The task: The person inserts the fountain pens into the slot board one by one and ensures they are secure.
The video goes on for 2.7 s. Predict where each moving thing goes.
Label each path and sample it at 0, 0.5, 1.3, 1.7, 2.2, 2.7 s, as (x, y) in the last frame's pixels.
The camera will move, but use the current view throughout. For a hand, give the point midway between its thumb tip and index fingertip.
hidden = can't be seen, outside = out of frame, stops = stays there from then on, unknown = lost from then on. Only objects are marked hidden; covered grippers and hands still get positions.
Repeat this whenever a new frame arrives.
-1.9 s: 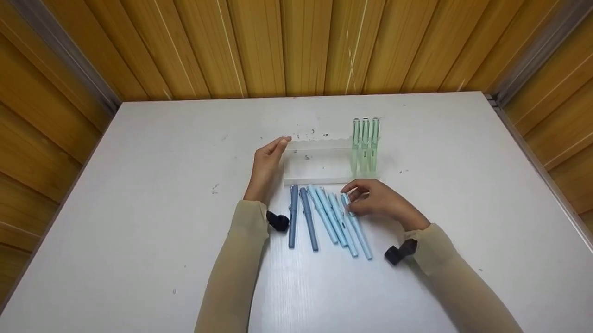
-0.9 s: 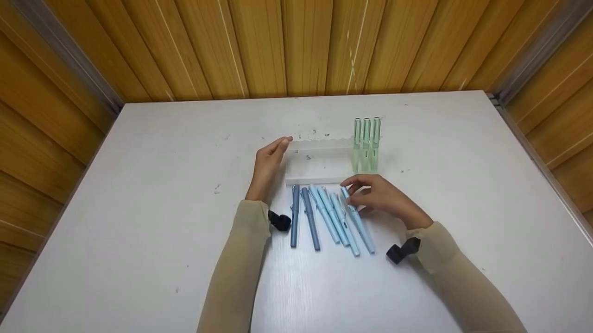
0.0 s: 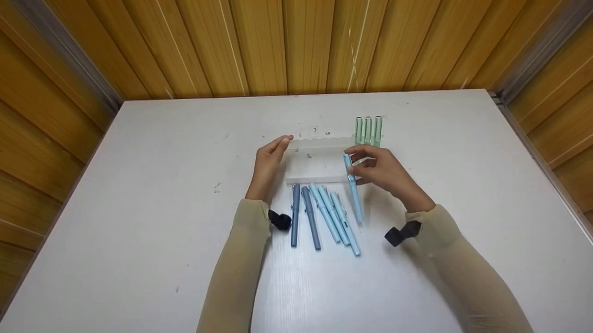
light blue fountain pen: (354, 190) (353, 165) (353, 146) (351, 144) (350, 146) (349, 149)
right hand: (351, 165) (356, 141) (360, 126) (359, 124) (356, 128) (354, 132)

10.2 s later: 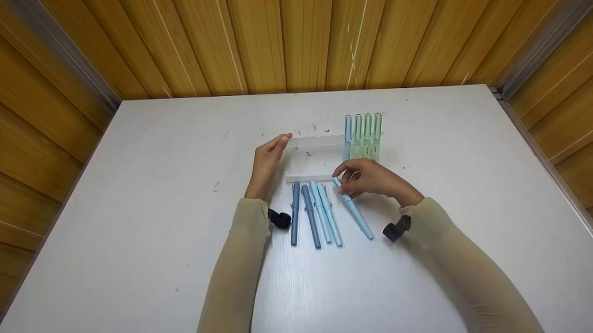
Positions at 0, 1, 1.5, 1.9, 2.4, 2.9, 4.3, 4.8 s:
light blue fountain pen: (354, 208) (348, 184) (347, 174) (348, 164) (346, 150) (346, 140) (339, 145) (339, 146)
right hand: (341, 189) (340, 161) (344, 151) (348, 141) (351, 126) (354, 120) (344, 131) (343, 132)

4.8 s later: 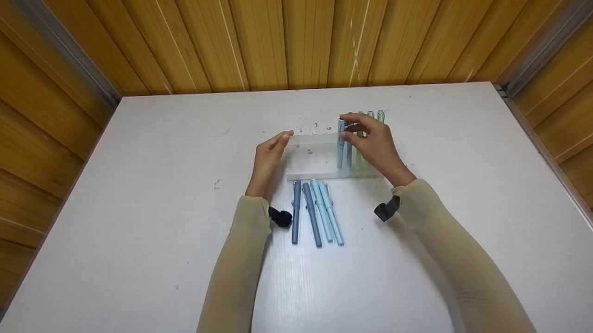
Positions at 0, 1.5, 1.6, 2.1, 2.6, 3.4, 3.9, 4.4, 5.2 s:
right hand: (346, 130) (344, 124) (343, 123) (347, 123) (342, 143) (333, 186) (331, 191) (329, 195) (329, 197)

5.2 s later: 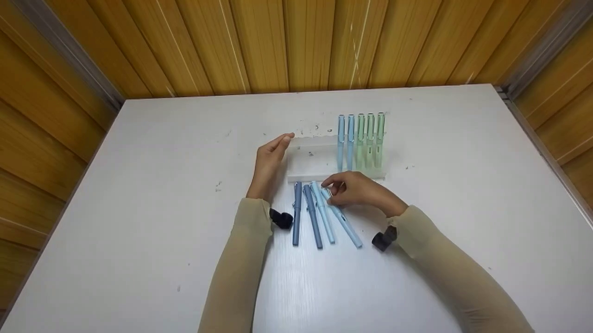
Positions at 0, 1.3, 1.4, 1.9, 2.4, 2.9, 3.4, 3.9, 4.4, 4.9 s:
light blue fountain pen: (342, 217) (348, 218) (348, 217) (348, 214) (348, 211) (345, 202) (341, 180) (335, 161) (334, 145) (332, 145)
right hand: (331, 199) (332, 199) (332, 199) (333, 195) (335, 191) (334, 179) (336, 156) (336, 137) (337, 126) (337, 127)

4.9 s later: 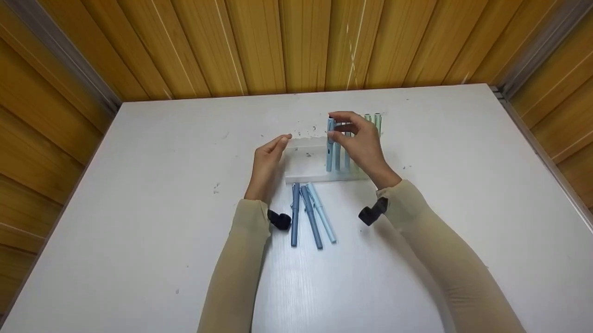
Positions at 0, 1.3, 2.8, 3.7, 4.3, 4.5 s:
right hand: (334, 127) (330, 132) (330, 128) (335, 126) (323, 169) (319, 180)

